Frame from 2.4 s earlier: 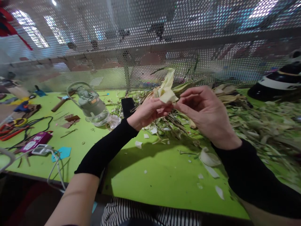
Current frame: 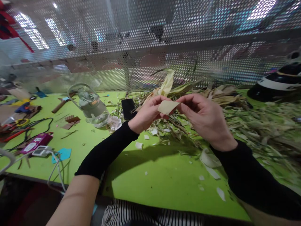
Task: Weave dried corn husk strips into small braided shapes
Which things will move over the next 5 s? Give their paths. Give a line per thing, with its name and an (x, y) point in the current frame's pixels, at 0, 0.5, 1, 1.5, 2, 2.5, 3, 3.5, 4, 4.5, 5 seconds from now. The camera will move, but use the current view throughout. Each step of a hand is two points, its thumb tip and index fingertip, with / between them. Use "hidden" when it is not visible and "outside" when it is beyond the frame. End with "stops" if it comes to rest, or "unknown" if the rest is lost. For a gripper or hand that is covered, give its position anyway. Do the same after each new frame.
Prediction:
pale corn husk piece: (168, 107) (179, 94) (180, 100) (167, 107) (186, 99) (168, 104) (183, 97) (180, 105) (182, 108) (177, 105) (184, 100)
left hand: (171, 105)/(168, 103) (185, 103)/(171, 106) (177, 105)/(167, 106) (171, 101)/(166, 104) (181, 106)/(171, 104) (171, 104)/(169, 105) (182, 105)/(170, 105) (177, 106)/(169, 106) (184, 110)/(174, 108) (182, 102)/(172, 105) (189, 105)/(176, 104)
right hand: (174, 104)/(175, 104) (176, 97)/(181, 105) (172, 102)/(176, 105) (172, 106)/(173, 105) (174, 100)/(178, 108) (170, 108)/(173, 106) (175, 98)/(180, 109) (172, 103)/(177, 106) (177, 106)/(183, 102) (178, 102)/(182, 101) (178, 98)/(182, 103)

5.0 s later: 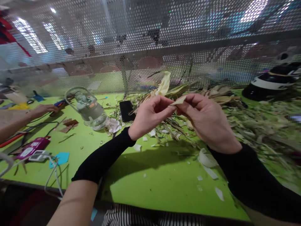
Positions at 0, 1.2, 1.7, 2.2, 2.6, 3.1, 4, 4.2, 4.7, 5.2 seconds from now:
pale corn husk piece: (179, 101) (174, 104) (175, 103) (172, 105) (174, 105) (171, 103) (171, 103) (171, 103) (170, 104) (170, 102)
left hand: (184, 106)/(172, 106) (180, 104)/(168, 107) (178, 102)/(169, 105) (173, 104)/(166, 106) (176, 103)/(170, 103) (175, 102)/(168, 104) (179, 103)/(170, 103) (178, 102)/(171, 103) (176, 106)/(169, 105) (162, 104)/(166, 104)
right hand: (173, 99)/(178, 105) (171, 104)/(174, 106) (170, 103)/(174, 106) (171, 107)/(172, 106) (171, 104)/(174, 105) (171, 105)/(173, 107) (172, 102)/(175, 107) (171, 103)/(175, 109) (168, 105)/(170, 111) (168, 106)/(170, 108)

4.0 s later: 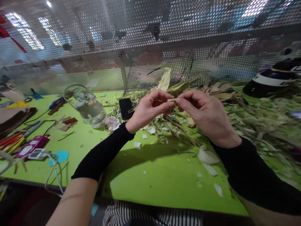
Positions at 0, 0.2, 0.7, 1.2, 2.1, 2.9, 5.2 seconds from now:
pale corn husk piece: (172, 100) (171, 100) (171, 101) (170, 98) (173, 126) (164, 129) (147, 105)
small cross-shaped husk weaving: hidden hidden hidden hidden (162, 129) (173, 147) (173, 147)
scissors with red and yellow handles: hidden hidden hidden hidden (204, 122) (204, 122) (224, 117)
left hand: (180, 100)/(171, 100) (179, 99)/(172, 100) (177, 103)/(170, 102) (163, 101)/(166, 101) (163, 132)/(162, 130) (167, 130)/(164, 128) (148, 106)/(144, 104)
right hand: (172, 99)/(176, 104) (172, 99)/(176, 106) (169, 102)/(170, 108) (168, 103)/(171, 105) (170, 126)/(171, 126) (164, 130)/(164, 133) (219, 117)/(229, 119)

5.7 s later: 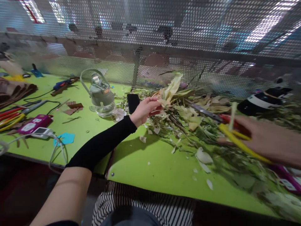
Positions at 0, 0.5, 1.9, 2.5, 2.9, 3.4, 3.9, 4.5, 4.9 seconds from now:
pale corn husk piece: (162, 102) (160, 99) (162, 107) (163, 107) (168, 108) (182, 122) (198, 122) (194, 127) (192, 127)
small cross-shaped husk weaving: (176, 146) (176, 146) (176, 146) (176, 146) (176, 146) (176, 146) (177, 147) (189, 127) (191, 128)
scissors with red and yellow handles: (226, 125) hidden (180, 125) (180, 127) (217, 121) (220, 129) stops
left hand: (161, 103)/(158, 100) (160, 102)/(156, 99) (162, 108)/(159, 104) (162, 108)/(159, 104) (167, 108)/(166, 106) (183, 123)/(181, 121) (168, 143)/(172, 142) (195, 131)/(188, 128) (196, 131)/(186, 129)

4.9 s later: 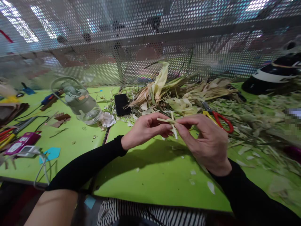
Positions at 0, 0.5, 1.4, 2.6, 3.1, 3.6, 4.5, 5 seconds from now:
pale corn husk piece: (174, 122) (173, 122) (170, 125) (167, 124) (160, 129) (167, 125) (164, 121) (163, 122)
small cross-shaped husk weaving: (172, 123) (171, 123) (167, 126) (166, 127) (160, 132) (165, 128) (160, 127) (160, 129)
left hand: (176, 127)/(170, 124) (177, 126)/(172, 123) (174, 129)/(168, 124) (164, 125)/(163, 125) (163, 133)/(157, 132) (172, 128)/(162, 126) (164, 120)/(160, 121) (163, 121)/(158, 123)
right hand: (175, 123)/(172, 126) (175, 127)/(169, 128) (169, 124)/(171, 127) (167, 125)/(167, 126) (162, 130)/(161, 132) (165, 123)/(166, 126) (161, 124)/(164, 122) (164, 125)/(164, 129)

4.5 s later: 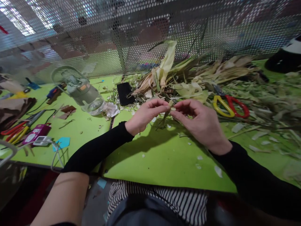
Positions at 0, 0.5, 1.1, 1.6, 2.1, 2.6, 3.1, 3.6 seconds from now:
pale corn husk piece: (171, 108) (170, 109) (171, 108) (174, 112) (173, 111) (169, 116) (170, 111) (167, 110)
left hand: (172, 107)/(167, 108) (170, 108)/(165, 110) (172, 110)/(167, 112) (177, 117)/(172, 114) (173, 115)/(170, 113) (170, 120)/(168, 120) (170, 111)/(167, 115) (166, 115)/(165, 114)
right hand: (167, 111)/(171, 109) (171, 112)/(171, 116) (171, 111)/(174, 115) (175, 108)/(175, 111) (173, 109)/(173, 109) (174, 118)/(166, 119) (174, 112)/(171, 114) (170, 112)/(169, 113)

